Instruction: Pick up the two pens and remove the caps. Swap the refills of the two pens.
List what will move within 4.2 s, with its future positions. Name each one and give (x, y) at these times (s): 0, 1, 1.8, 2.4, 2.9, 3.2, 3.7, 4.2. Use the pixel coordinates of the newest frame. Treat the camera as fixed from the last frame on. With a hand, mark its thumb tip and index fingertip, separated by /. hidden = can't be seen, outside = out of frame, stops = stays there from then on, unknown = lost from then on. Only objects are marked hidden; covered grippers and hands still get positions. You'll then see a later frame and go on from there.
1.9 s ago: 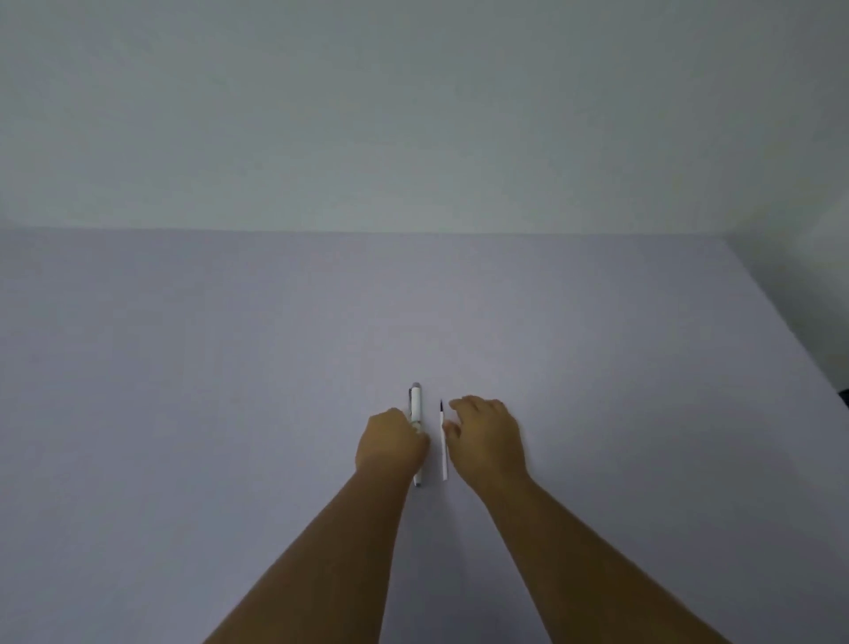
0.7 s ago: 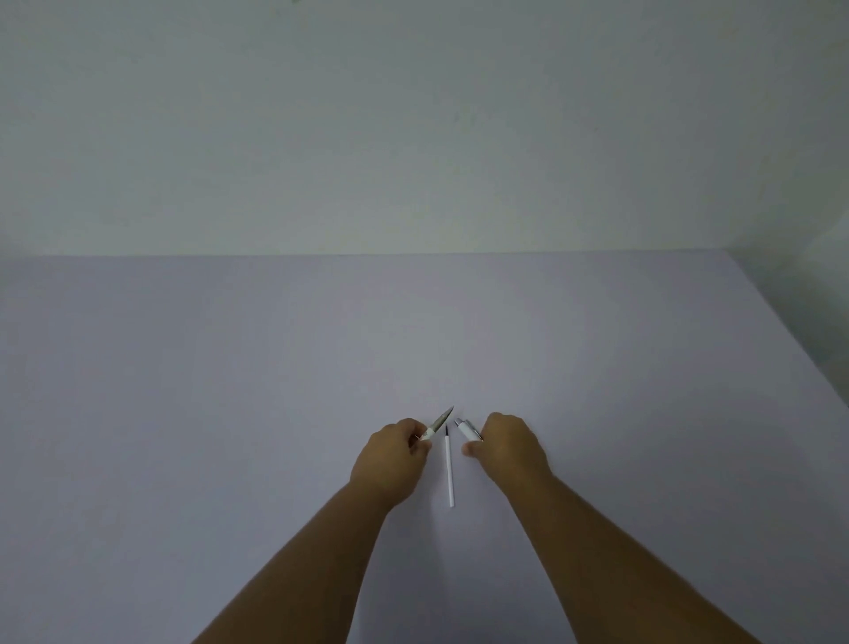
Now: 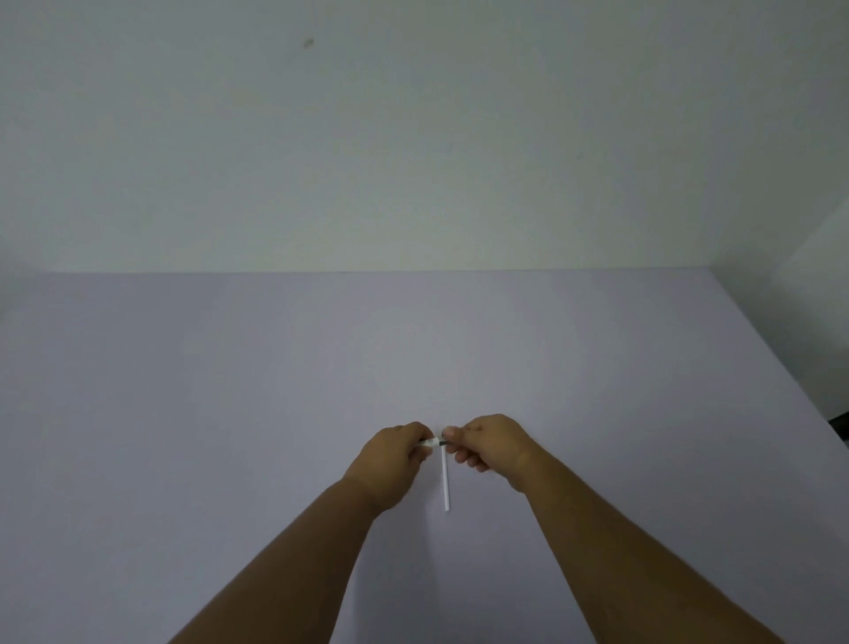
white pen barrel: (426, 444) (424, 448) (425, 445) (429, 444) (430, 446) (424, 443) (412, 453) (414, 468)
silver pen tip section: (444, 442) (442, 449) (444, 446) (447, 445) (449, 446) (476, 414) (467, 458) (461, 471)
translucent refill with dark ink: hidden hidden hidden hidden hidden (449, 431) (436, 436) (436, 452)
left hand: (423, 438)/(427, 441) (422, 438)/(424, 446) (423, 435)/(424, 439) (426, 435)/(427, 439) (425, 438)/(424, 448) (427, 438)/(439, 426) (417, 447)/(424, 441) (418, 466)/(425, 457)
right hand: (447, 428)/(448, 451) (451, 444)/(448, 442) (444, 431)/(446, 440) (446, 435)/(447, 433) (447, 428)/(448, 440) (457, 412)/(456, 413) (469, 465)/(469, 457) (459, 474)/(471, 477)

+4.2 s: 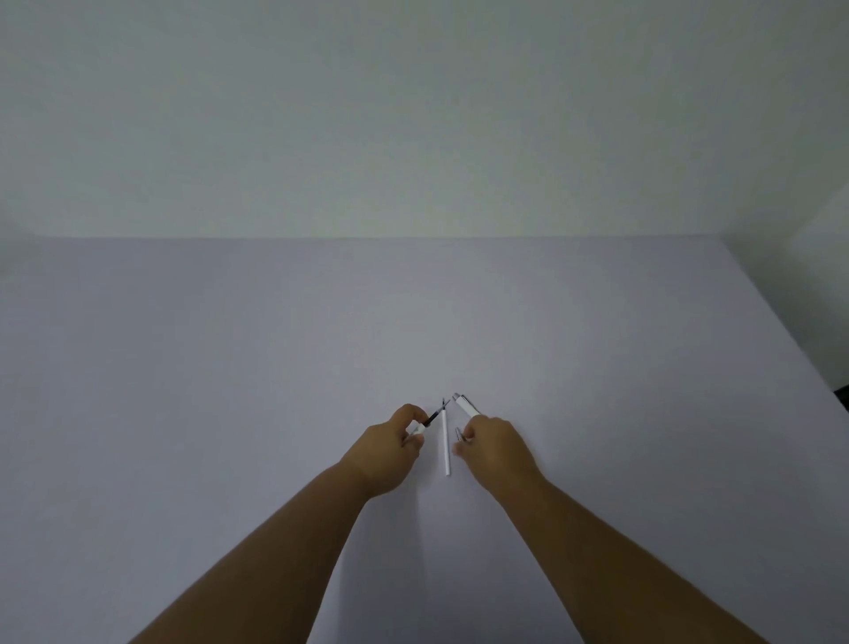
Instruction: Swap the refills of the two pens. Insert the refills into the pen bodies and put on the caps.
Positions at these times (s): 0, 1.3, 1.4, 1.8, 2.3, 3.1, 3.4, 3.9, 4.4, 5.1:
white pen barrel: (414, 430) (423, 432) (422, 430) (410, 426) (404, 433) (426, 426) (415, 429) (412, 434) (425, 416) (423, 411)
silver pen tip section: (460, 434) (463, 440) (463, 440) (463, 440) (463, 440) (463, 440) (461, 417) (457, 380) (445, 395) (443, 406)
white refill with black tip: (446, 438) (446, 438) (446, 438) (445, 414) (437, 396) (445, 401) (429, 402) (429, 413) hidden hidden
translucent refill with dark ink: (436, 414) (489, 435) (492, 438) (491, 452) stops
left hand: (418, 429)/(425, 421) (423, 435)/(428, 424) (422, 435)/(423, 427) (411, 429)/(406, 424) (402, 438)/(401, 432) (430, 429)/(428, 423) (418, 432)/(422, 414) (413, 436)/(425, 420) (426, 419)/(427, 409) (415, 409)/(425, 403)
right hand: (458, 438)/(471, 441) (499, 413)/(507, 432) (498, 408)/(501, 419) (457, 432)/(456, 424) (440, 395)/(439, 410) (443, 397)/(445, 410) (460, 426)/(468, 436) (466, 370)/(460, 376) (450, 390)/(443, 383) (444, 389)/(447, 400)

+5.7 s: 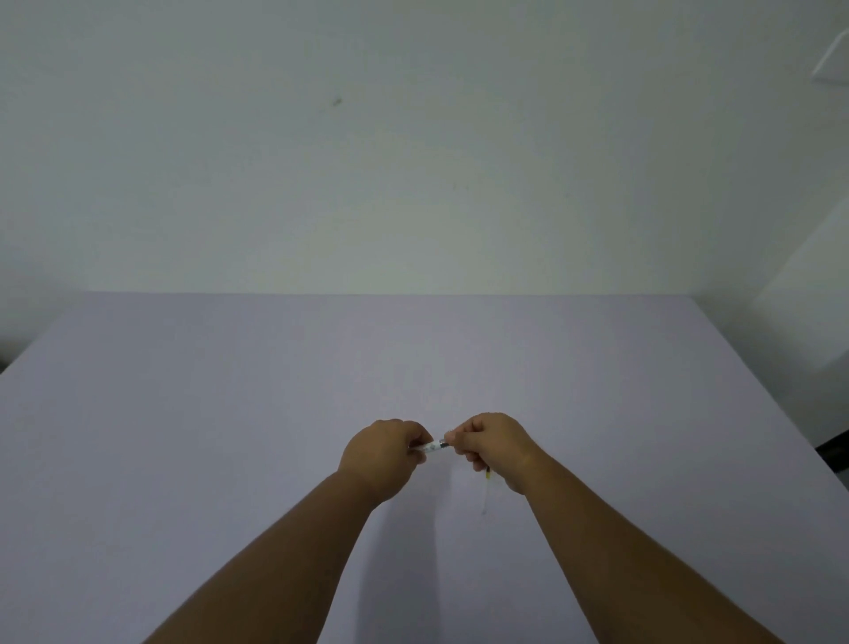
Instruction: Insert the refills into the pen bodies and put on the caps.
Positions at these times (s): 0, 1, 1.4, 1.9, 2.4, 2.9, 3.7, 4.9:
white pen barrel: (426, 447) (427, 450) (438, 444) (434, 445) (429, 442) (425, 468) (435, 466) (435, 484)
white pen cap with clip: (470, 445) (470, 445) (470, 445) (470, 445) (470, 445) (461, 437) (445, 406) (435, 432)
silver pen tip section: (444, 444) (448, 447) (462, 442) (454, 444) (450, 428) (429, 426) hidden hidden
translucent refill with dark ink: (487, 482) (487, 482) (487, 482) (487, 482) (487, 482) (487, 482) (487, 482) (464, 473)
left hand: (421, 443)/(428, 439) (426, 443)/(432, 437) (433, 435)/(442, 428) (431, 437)/(437, 431) (426, 446)/(426, 438) (437, 465)/(427, 460) (448, 456)/(439, 452) (446, 471)/(431, 467)
right hand: (447, 429)/(450, 442) (446, 436)/(453, 453) (453, 426)/(463, 454) (456, 442)/(459, 448) (476, 421)/(479, 428) (458, 443)/(473, 437) (446, 401)/(444, 410) (467, 448)/(469, 451)

